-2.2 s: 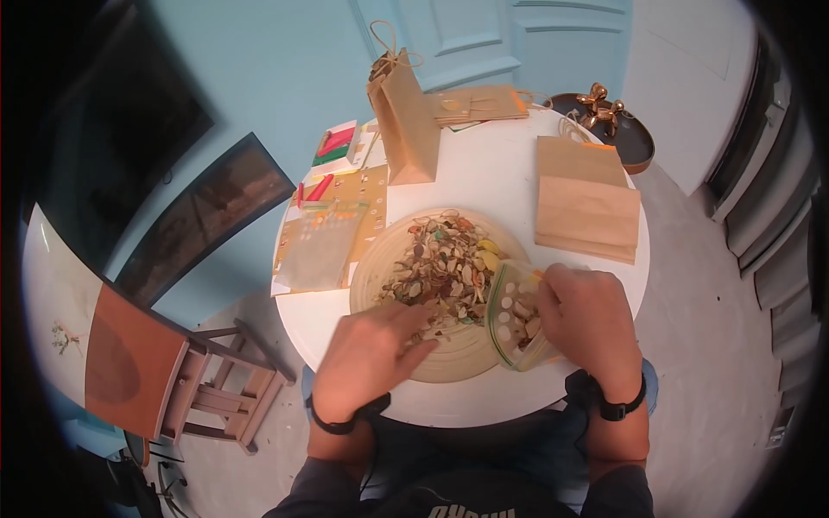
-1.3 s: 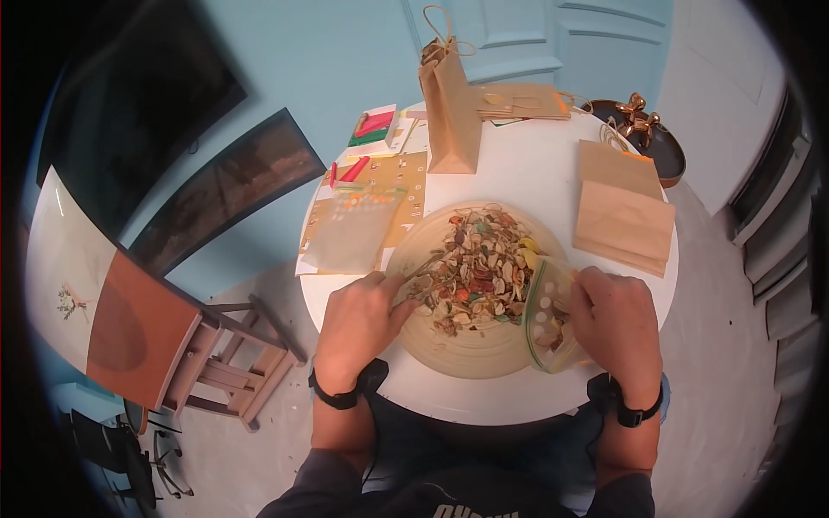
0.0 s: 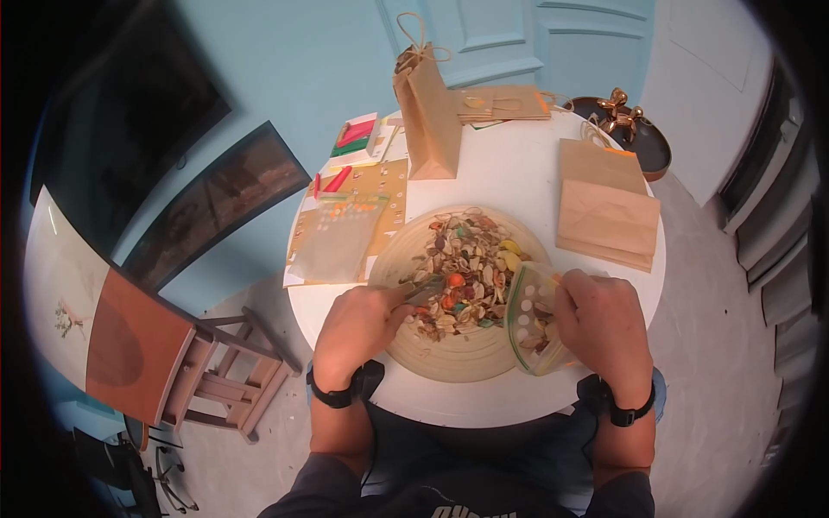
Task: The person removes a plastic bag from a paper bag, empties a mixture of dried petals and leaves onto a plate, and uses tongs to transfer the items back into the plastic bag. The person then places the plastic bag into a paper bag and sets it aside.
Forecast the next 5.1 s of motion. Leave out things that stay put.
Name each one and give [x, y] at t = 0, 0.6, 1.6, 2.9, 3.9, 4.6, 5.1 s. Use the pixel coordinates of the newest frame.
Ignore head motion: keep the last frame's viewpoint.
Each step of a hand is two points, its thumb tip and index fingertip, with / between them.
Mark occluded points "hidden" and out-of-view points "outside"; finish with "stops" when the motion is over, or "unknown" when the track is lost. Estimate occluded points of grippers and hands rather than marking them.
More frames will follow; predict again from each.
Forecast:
clear zip bag with green seal: [539, 320] [541, 319] [538, 320] [540, 320] [570, 314] [569, 314] [561, 316]
metal tongs: [420, 293] [448, 306] [432, 294] [429, 304] [449, 308] [438, 306] [450, 309]
left hand: [409, 310]/[401, 305] [447, 323]/[434, 296] [420, 316]/[409, 309] [419, 326]/[403, 324] [456, 329]/[445, 302] [444, 325]/[427, 307] [456, 320]/[443, 306]
right hand: [562, 290]/[574, 303] [568, 291]/[578, 304] [564, 291]/[574, 304] [569, 290]/[578, 305] [614, 280]/[621, 292] [612, 277]/[620, 292] [601, 282]/[609, 296]

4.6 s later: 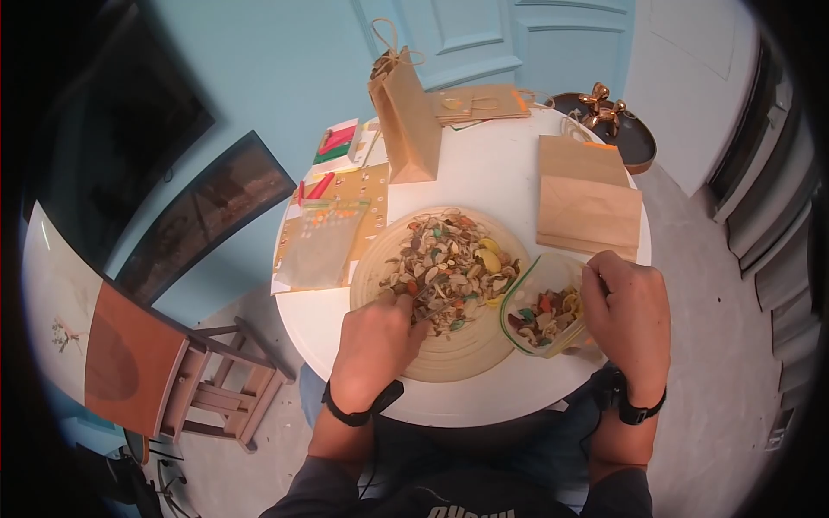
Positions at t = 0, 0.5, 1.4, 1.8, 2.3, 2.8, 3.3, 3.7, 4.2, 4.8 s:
clear zip bag with green seal: [547, 310] [539, 312] [526, 313] [526, 314] [525, 313] [521, 314] [525, 314] [531, 315] [523, 313] [522, 313]
metal tongs: [418, 307] [430, 310] [455, 321] [401, 276] [423, 297] [417, 293] [470, 322] [411, 319] [399, 327] [403, 313]
left hand: [425, 326]/[407, 308] [437, 320]/[423, 307] [453, 339]/[442, 314] [397, 290]/[383, 293] [417, 311]/[402, 311] [409, 308]/[398, 310] [453, 349]/[446, 328] [416, 349]/[410, 318] [399, 338]/[384, 324] [395, 326]/[384, 326]
right hand: [589, 270]/[599, 285] [578, 277]/[588, 290] [558, 281]/[569, 294] [559, 282]/[571, 297] [555, 283]/[568, 296] [550, 282]/[563, 297] [553, 284]/[563, 295] [565, 281]/[577, 297] [554, 284]/[566, 297] [548, 283]/[561, 297]

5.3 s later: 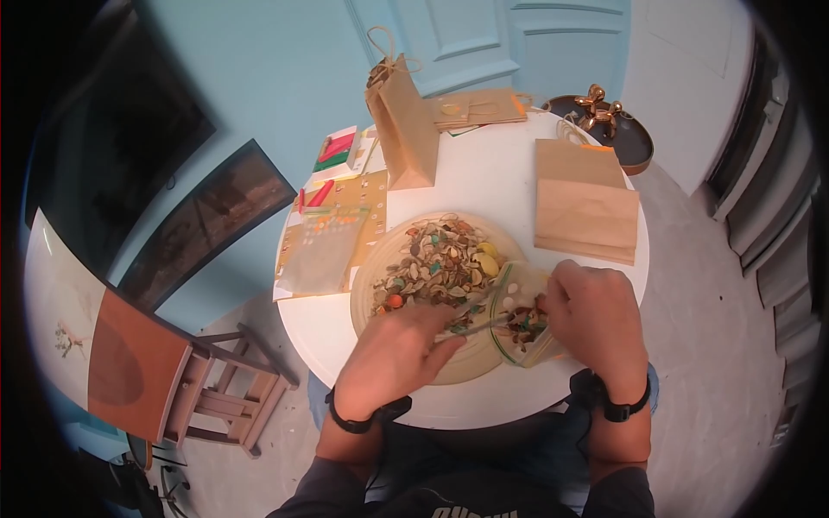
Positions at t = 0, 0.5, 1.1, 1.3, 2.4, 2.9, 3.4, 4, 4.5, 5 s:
clear zip bag with green seal: [523, 316] [544, 311] [549, 312] [541, 313] [579, 305] [565, 306] [544, 304] [538, 304] [522, 308] [517, 312]
metal tongs: [465, 322] [452, 271] [447, 281] [430, 286] [444, 287] [460, 326] [390, 279] [402, 313] [402, 309] [410, 308]
left hand: [453, 340]/[446, 314] [444, 285]/[438, 264] [436, 298]/[425, 290] [416, 308]/[404, 297] [444, 295]/[417, 293] [453, 344]/[442, 326] [380, 295]/[367, 298] [397, 325]/[389, 317] stops
right hand: [556, 283]/[568, 296] [584, 277]/[594, 293] [590, 276]/[598, 290] [576, 277]/[585, 290] [625, 262]/[628, 274] [608, 265]/[614, 277] [586, 263]/[589, 271] [577, 263]/[581, 271] [545, 276]/[555, 286] [536, 278]/[546, 288]

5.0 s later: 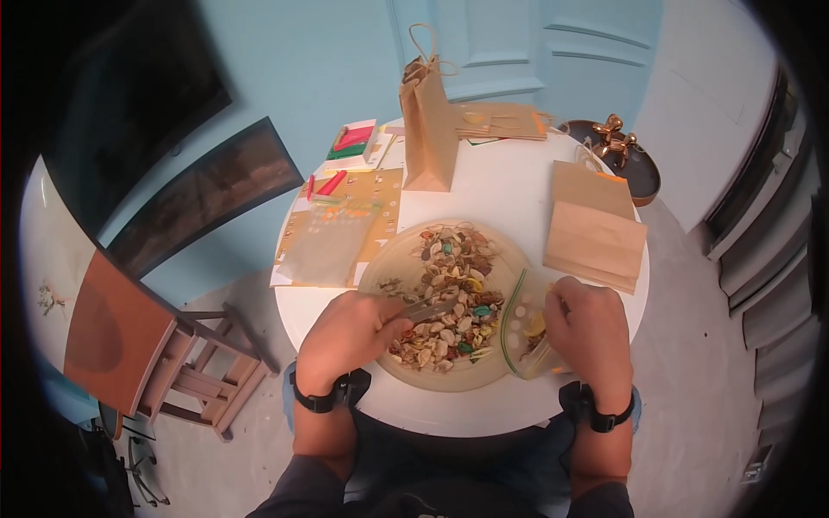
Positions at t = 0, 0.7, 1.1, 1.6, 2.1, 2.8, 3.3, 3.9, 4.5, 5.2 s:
clear zip bag with green seal: [530, 328] [570, 322] [550, 324] [548, 325] [546, 326] [550, 326] [549, 328] [542, 326] stops
metal tongs: [422, 312] [418, 293] [449, 350] [396, 292] [414, 317] [422, 312] [415, 312] [411, 313] [478, 316] [410, 303]
left hand: [409, 324]/[402, 319] [409, 320]/[397, 294] [444, 365]/[436, 343] [392, 313]/[378, 303] [403, 333]/[391, 325] [413, 325]/[397, 322] [411, 330]/[396, 322] [402, 330]/[391, 325] [458, 348]/[451, 332] [397, 322]/[383, 321]
right hand: [552, 298]/[560, 308] [616, 288]/[617, 298] [592, 289]/[593, 303] unknown

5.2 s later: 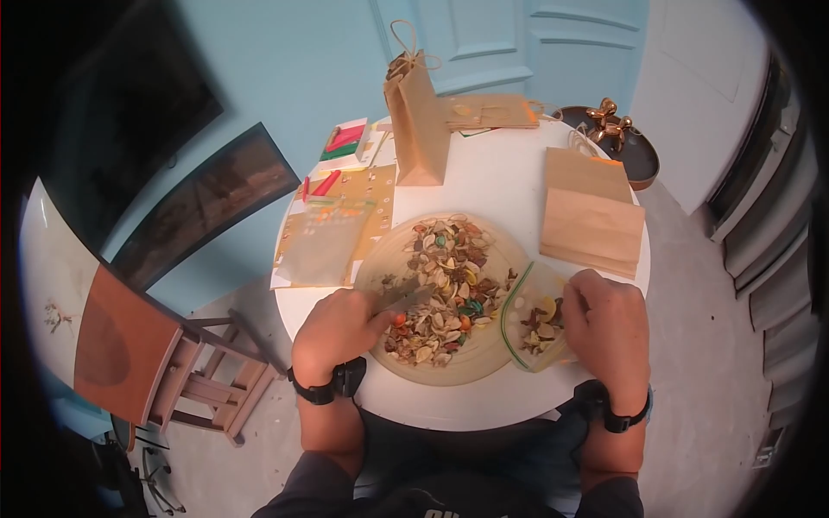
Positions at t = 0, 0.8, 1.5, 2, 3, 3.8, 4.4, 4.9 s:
metal tongs: [404, 298] [399, 312] [449, 310] [405, 333] [392, 314] [410, 309] [407, 304] [461, 317]
left hand: [392, 318]/[379, 317] [395, 325]/[384, 321] [438, 333]/[433, 317] [405, 353]/[397, 330] [388, 333]/[375, 326] [408, 323]/[393, 317] [404, 323]/[391, 314] [456, 337]/[450, 306]

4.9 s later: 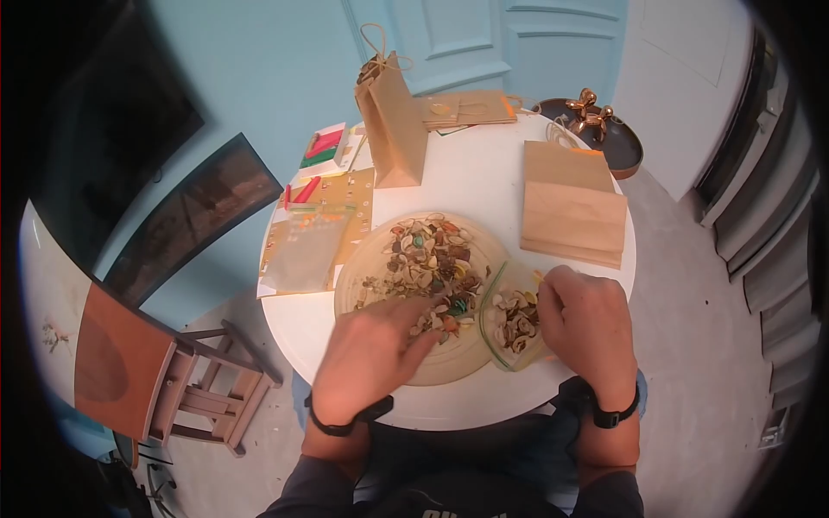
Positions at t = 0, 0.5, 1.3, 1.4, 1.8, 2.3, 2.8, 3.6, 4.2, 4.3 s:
clear zip bag with green seal: [516, 319] [572, 291] [548, 294] [545, 298] [565, 341] [516, 377] [507, 371] [499, 376] [504, 383] [509, 388]
metal tongs: [438, 316] [373, 290] [375, 312] stops
left hand: [433, 337]/[426, 306] [369, 319]/[357, 297] [453, 361]/[440, 291] [501, 393]/[506, 315] [510, 359]/[495, 351] [460, 350]/[432, 299] [473, 342]/[446, 293] [478, 350]/[450, 295] [477, 356]/[454, 301] [482, 359]/[457, 302]
right hand: [546, 287]/[561, 302] [615, 251]/[615, 260] [600, 268]/[596, 257] [600, 273]/[594, 251] [613, 283]/[621, 251] [567, 331]/[572, 314] [544, 334]/[545, 304] [527, 333]/[528, 325] [531, 347]/[537, 343] [531, 352]/[538, 349]

